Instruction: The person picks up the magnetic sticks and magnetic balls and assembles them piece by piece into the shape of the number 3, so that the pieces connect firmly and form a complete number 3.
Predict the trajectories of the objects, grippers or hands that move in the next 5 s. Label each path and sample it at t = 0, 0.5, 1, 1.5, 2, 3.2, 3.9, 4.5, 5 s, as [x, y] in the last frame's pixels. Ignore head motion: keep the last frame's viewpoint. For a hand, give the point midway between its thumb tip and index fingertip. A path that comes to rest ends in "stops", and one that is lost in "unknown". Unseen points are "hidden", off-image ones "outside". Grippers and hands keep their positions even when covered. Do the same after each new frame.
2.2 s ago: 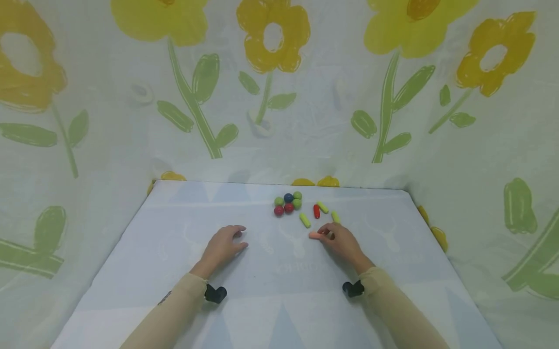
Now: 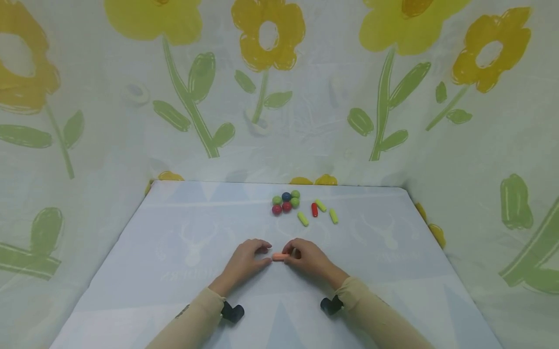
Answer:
left hand: [269, 255] [272, 257] [272, 259] [272, 259] [273, 261] [278, 262] stops
right hand: [281, 259] [279, 259] [279, 260] [279, 260] [280, 258] [284, 228] [279, 216] [275, 212] [275, 210]

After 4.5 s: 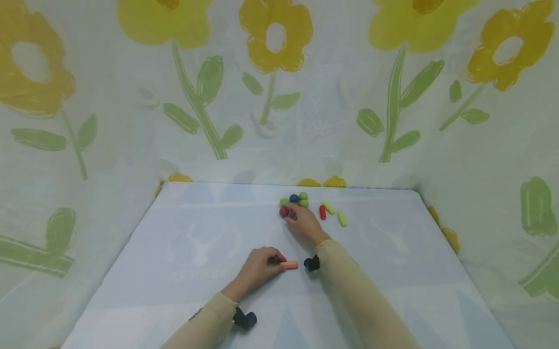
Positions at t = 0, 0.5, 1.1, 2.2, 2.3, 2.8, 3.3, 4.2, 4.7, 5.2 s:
red magnetic ball: [284, 211] [284, 211] [284, 212] [291, 231] [293, 233] [300, 245] [306, 256] stops
right hand: [283, 214] [282, 212] [280, 215] [289, 233] [291, 235] [299, 246] [305, 257] stops

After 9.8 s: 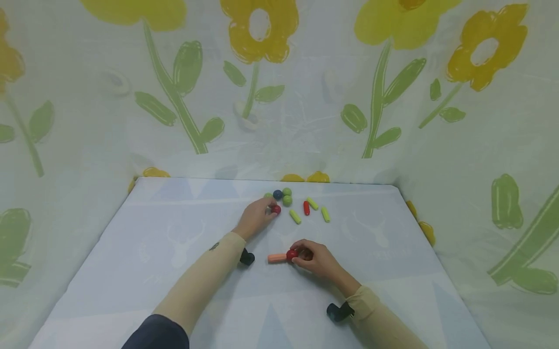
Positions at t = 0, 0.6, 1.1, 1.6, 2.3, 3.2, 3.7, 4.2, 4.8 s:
red magnetic ball: [276, 209] [271, 220] [267, 230] [262, 241] [260, 252] [262, 255] stops
left hand: [275, 211] [269, 222] [265, 233] [260, 244] [258, 255] [261, 258] [263, 256] [264, 256] [277, 254]

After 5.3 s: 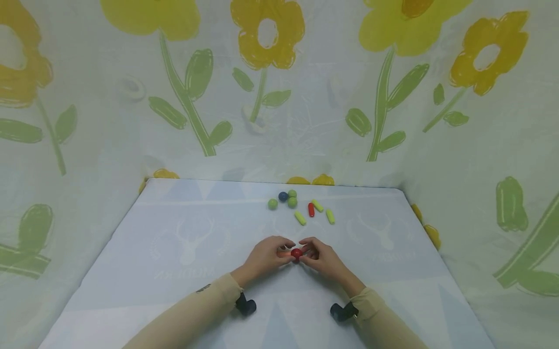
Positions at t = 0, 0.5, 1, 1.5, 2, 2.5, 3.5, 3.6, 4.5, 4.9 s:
yellow-green magnetic stick: [300, 219] [300, 219] [300, 219] [298, 217] [300, 224] [301, 230] [297, 238] stops
right hand: [297, 253] [300, 250] [304, 222] [297, 217] [298, 226] [299, 233] [296, 239] stops

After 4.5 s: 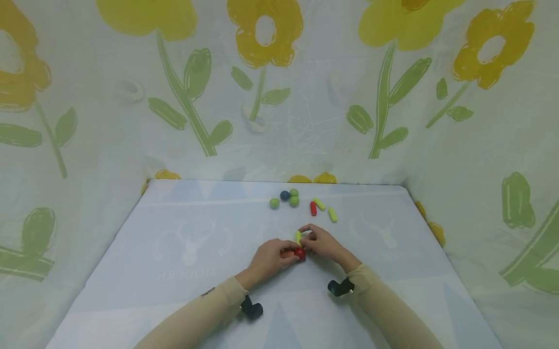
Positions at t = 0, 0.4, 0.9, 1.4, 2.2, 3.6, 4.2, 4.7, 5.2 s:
green magnetic ball: [293, 202] [293, 202] [293, 202] [293, 202] [293, 202] [295, 205] [298, 214] [298, 225] [298, 228]
right hand: [298, 238] [298, 237] [300, 235] [301, 220] [296, 202] [293, 206] [295, 213] [296, 225] [296, 228]

